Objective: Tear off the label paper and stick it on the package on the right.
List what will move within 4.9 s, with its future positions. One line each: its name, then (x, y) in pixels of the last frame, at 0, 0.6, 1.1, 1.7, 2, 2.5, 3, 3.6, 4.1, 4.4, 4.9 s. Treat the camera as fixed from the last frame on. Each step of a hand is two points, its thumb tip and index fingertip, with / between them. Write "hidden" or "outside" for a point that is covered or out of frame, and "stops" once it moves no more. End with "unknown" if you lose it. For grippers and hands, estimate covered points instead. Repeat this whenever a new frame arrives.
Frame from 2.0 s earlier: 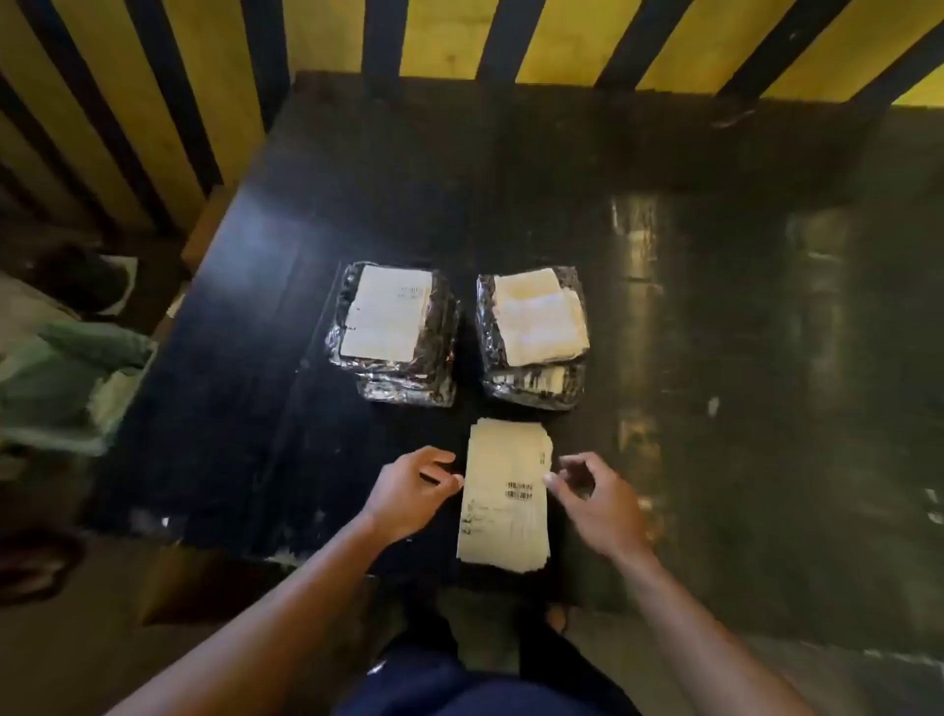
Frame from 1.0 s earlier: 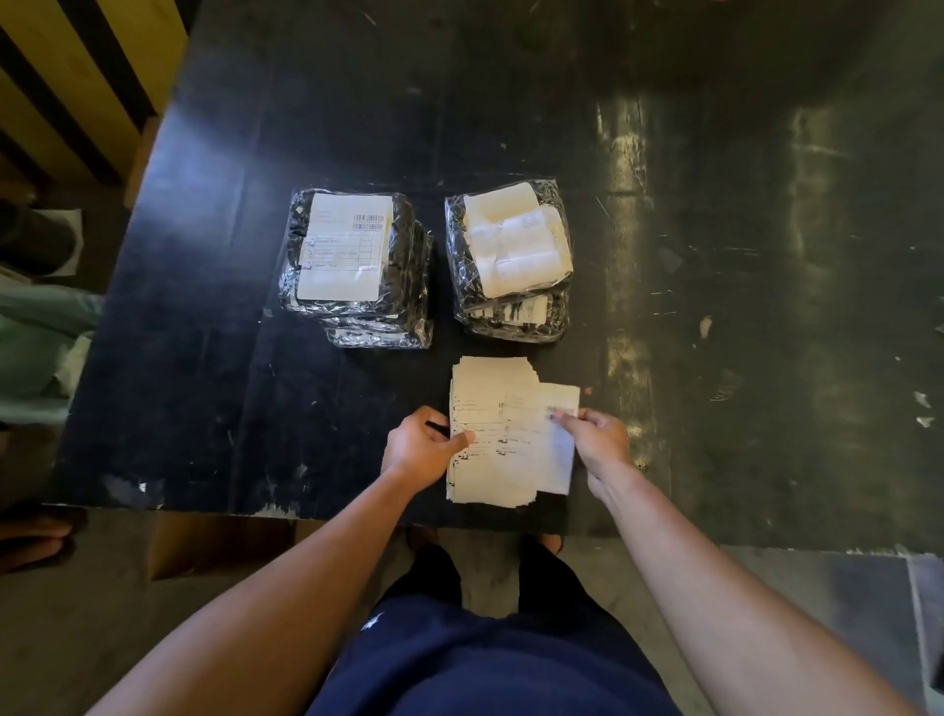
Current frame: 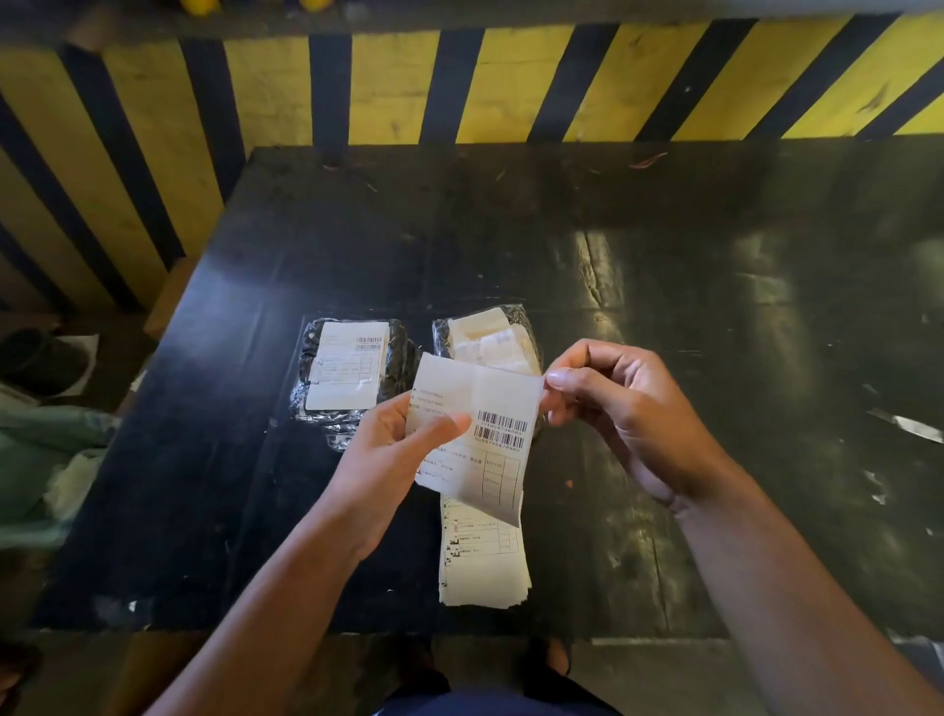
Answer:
white barcode shipping label: (474, 434) (487, 431) (541, 446) (542, 450) (538, 454) (547, 464) (470, 391) (373, 399) (480, 459) (488, 447) (498, 443)
label backing paper: hidden hidden hidden hidden hidden hidden (543, 402) (627, 437) (574, 507) (564, 507) (564, 507)
left hand: (460, 422)/(468, 409) (486, 417)/(484, 403) (523, 393)/(511, 379) (504, 387)/(503, 372) (501, 384)/(503, 372) (502, 387)/(506, 387) (415, 380)/(429, 385) (335, 385)/(348, 386) (437, 433)/(450, 440) (456, 434)/(466, 439) (454, 421)/(475, 429)
right hand: (553, 373)/(547, 391) (554, 381)/(549, 398) (530, 373)/(524, 390) (525, 377)/(514, 387) (519, 378)/(511, 385) (515, 381)/(517, 394) (581, 392)/(574, 392) (688, 413)/(681, 425) (584, 505)/(584, 499) (581, 466)/(582, 465) (524, 462)/(530, 470)

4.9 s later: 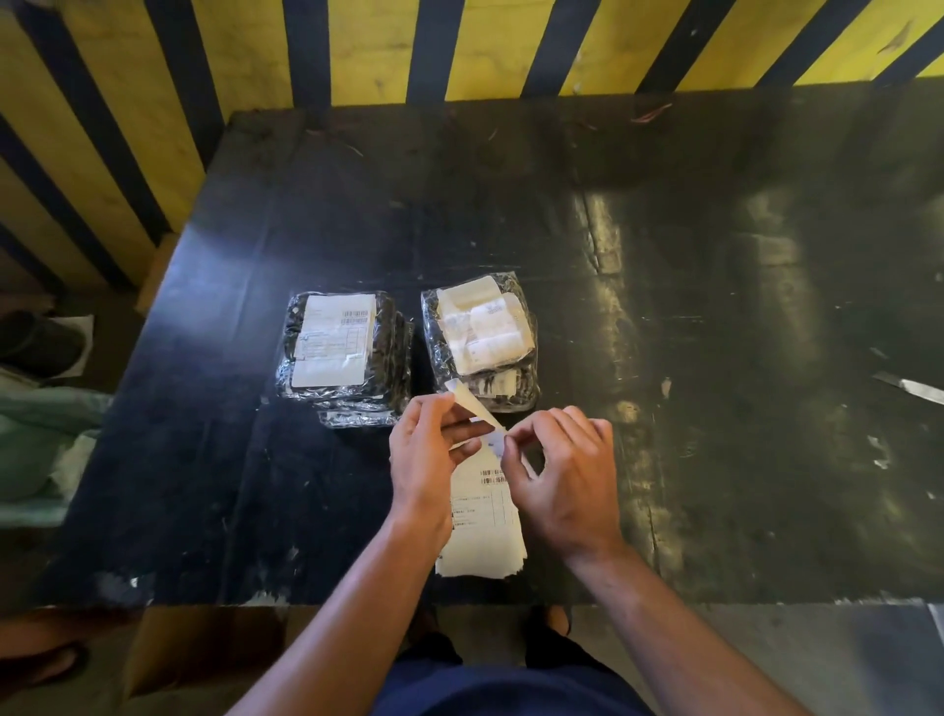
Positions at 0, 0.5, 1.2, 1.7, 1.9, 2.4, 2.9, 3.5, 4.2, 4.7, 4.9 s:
white barcode shipping label: (484, 418) (509, 383) (483, 322) (480, 320) (480, 321) (480, 322) (469, 320) (477, 320) (473, 322) (472, 320) (480, 322)
left hand: (439, 395)/(462, 404) (464, 387)/(468, 389) (448, 315)/(445, 325) (445, 311)/(440, 323) (445, 313)/(441, 324) (449, 317)/(441, 324) (453, 332)/(451, 300) (462, 312)/(452, 276) (453, 328)/(446, 285) stops
right hand: (512, 436)/(518, 444) (545, 380)/(549, 386) (507, 304)/(514, 313) (502, 303)/(510, 313) (501, 306)/(510, 315) (499, 308)/(509, 313) (483, 313)/(476, 296) (483, 294)/(481, 265) (490, 324)/(483, 292) (478, 348)/(472, 306) (514, 343)/(510, 299)

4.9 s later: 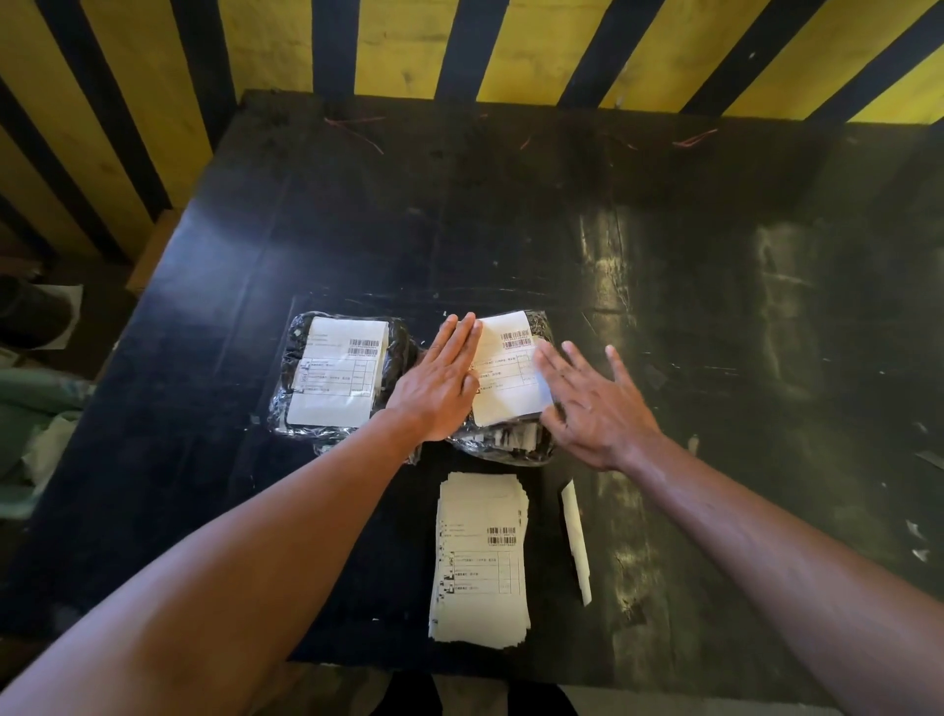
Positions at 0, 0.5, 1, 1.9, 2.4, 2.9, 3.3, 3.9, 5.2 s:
white barcode shipping label: (504, 368) (510, 368) (505, 368) (496, 362) (498, 358) (506, 362) (500, 370) (500, 353) (759, 422)
black plastic-wrapped package: (500, 369) (500, 369) (500, 369) (500, 369) (500, 369) (500, 369) (500, 369) (501, 356) (749, 424)
left hand: (475, 370)/(472, 316) (475, 368)/(473, 315) (472, 369)/(470, 318) (513, 451)/(503, 390) (507, 412)/(498, 355) (507, 376)/(499, 326) (477, 326)/(451, 297) (467, 370)/(447, 373) (715, 449)/(691, 412)
right hand: (543, 399)/(541, 344) (550, 418)/(547, 367) (532, 478)/(547, 415) (506, 436)/(526, 360) (513, 432)/(527, 358) (512, 436)/(527, 358) (502, 443)/(527, 359) (528, 360)/(547, 375) (776, 453)/(782, 444)

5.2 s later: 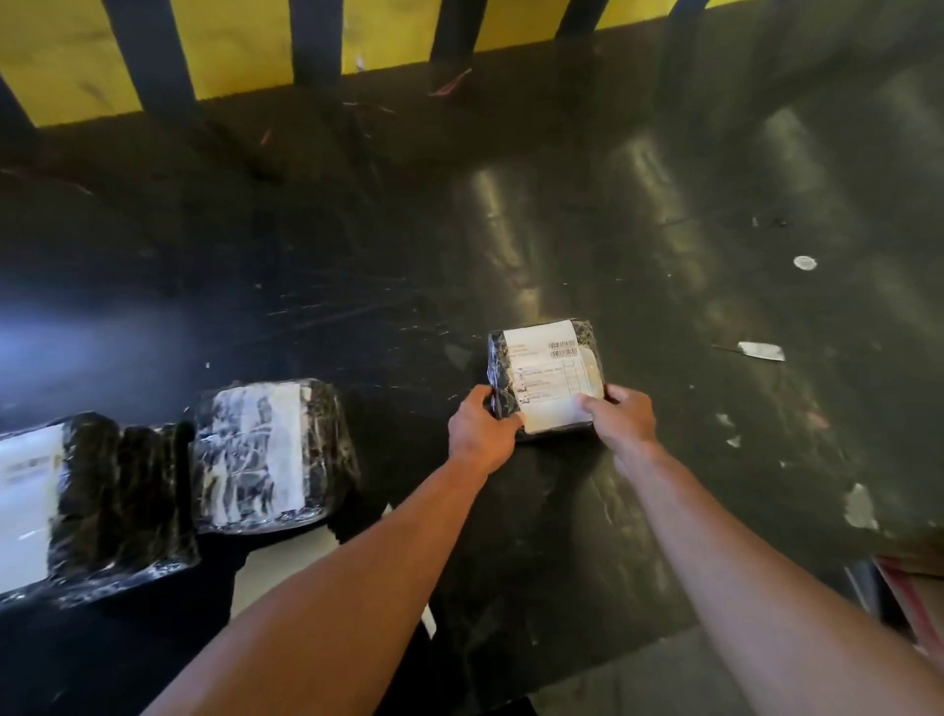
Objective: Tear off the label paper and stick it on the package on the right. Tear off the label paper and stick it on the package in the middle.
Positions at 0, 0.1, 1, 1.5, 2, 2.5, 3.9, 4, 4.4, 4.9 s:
white barcode shipping label: (280, 571) (280, 571) (280, 571) (315, 645) (303, 618) (119, 673) (96, 704) (114, 667) outside (147, 612)
left hand: (518, 418)/(494, 385) (526, 419)/(501, 384) (227, 653)/(214, 640) (265, 662)/(238, 661) (208, 657)/(205, 639) outside/(93, 657) outside outside outside (20, 657)/(44, 658)
right hand: (579, 399)/(588, 385) (588, 396)/(596, 381) (327, 628)/(357, 612) (330, 628)/(348, 628) (322, 625)/(328, 624) (110, 671)/(121, 674) (24, 711)/outside (23, 692)/outside (25, 689)/outside (129, 623)/(109, 673)

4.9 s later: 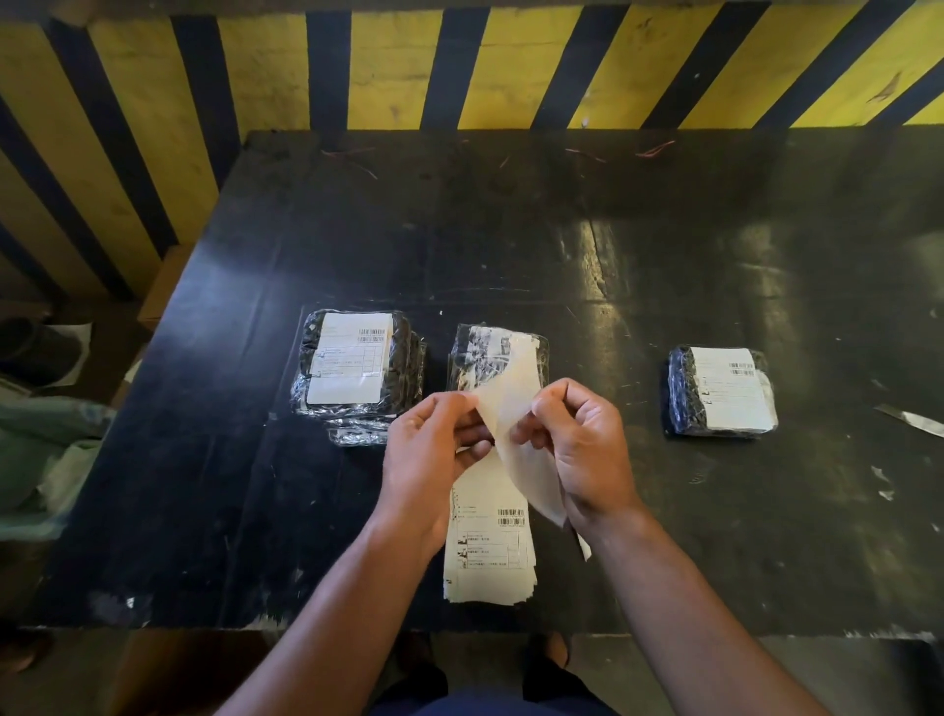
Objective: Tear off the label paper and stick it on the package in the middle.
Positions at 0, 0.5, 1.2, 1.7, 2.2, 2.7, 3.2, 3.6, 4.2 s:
white barcode shipping label: (507, 413) (461, 394) (431, 435) (492, 487) (504, 465) (498, 446) (522, 425) (504, 390) (498, 368)
label backing paper: (537, 469) (552, 412) (646, 438) (609, 490) (590, 455) stops
left hand: (470, 402)/(485, 405) (397, 398)/(406, 397) (400, 420)/(406, 422) (452, 458)/(464, 460) (469, 443)/(480, 446) (467, 437)/(479, 436) (487, 420)/(487, 426) (475, 384)/(472, 391) (472, 361)/(466, 366)
right hand: (530, 402)/(527, 421) (606, 421)/(611, 422) (669, 443)/(677, 459) (611, 485)/(611, 492) (565, 487)/(571, 486) (523, 467)/(529, 472) (551, 429)/(555, 430) (535, 393)/(536, 395) (523, 367)/(535, 362)

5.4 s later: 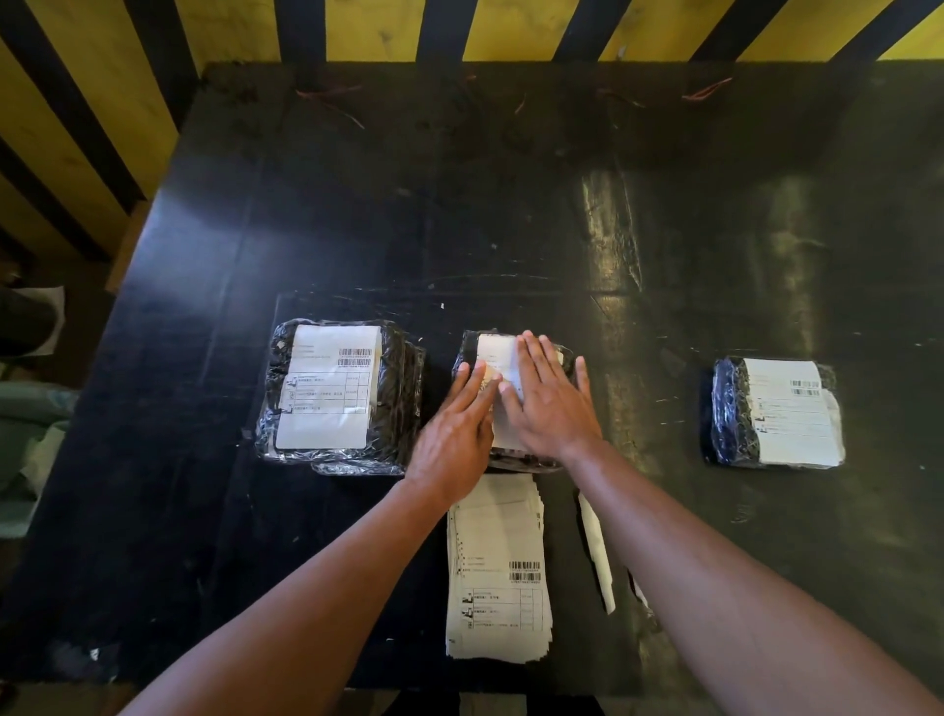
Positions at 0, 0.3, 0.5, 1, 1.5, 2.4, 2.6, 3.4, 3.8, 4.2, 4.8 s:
white barcode shipping label: (504, 387) (513, 392) (512, 385) (516, 394) (516, 398) (511, 395) (511, 399) (512, 398) (514, 396) (522, 395) (511, 396)
left hand: (488, 408)/(492, 367) (486, 410)/(492, 367) (489, 410)/(491, 364) (488, 414)/(485, 366) (489, 417)/(487, 369) (506, 489)/(505, 423) (482, 517)/(486, 446) (500, 463)/(489, 403) (499, 421)/(487, 367) (523, 394)/(514, 342) (488, 413)/(454, 385)
right hand: (506, 378)/(522, 336) (527, 353)/(538, 317) (506, 413)/(502, 362) (540, 428)/(546, 376) (550, 472)/(545, 419) (528, 477)/(525, 412) (534, 481)/(527, 412) (521, 482)/(528, 409) (521, 481)/(530, 406) (522, 482)/(530, 406) (556, 435)/(597, 391)

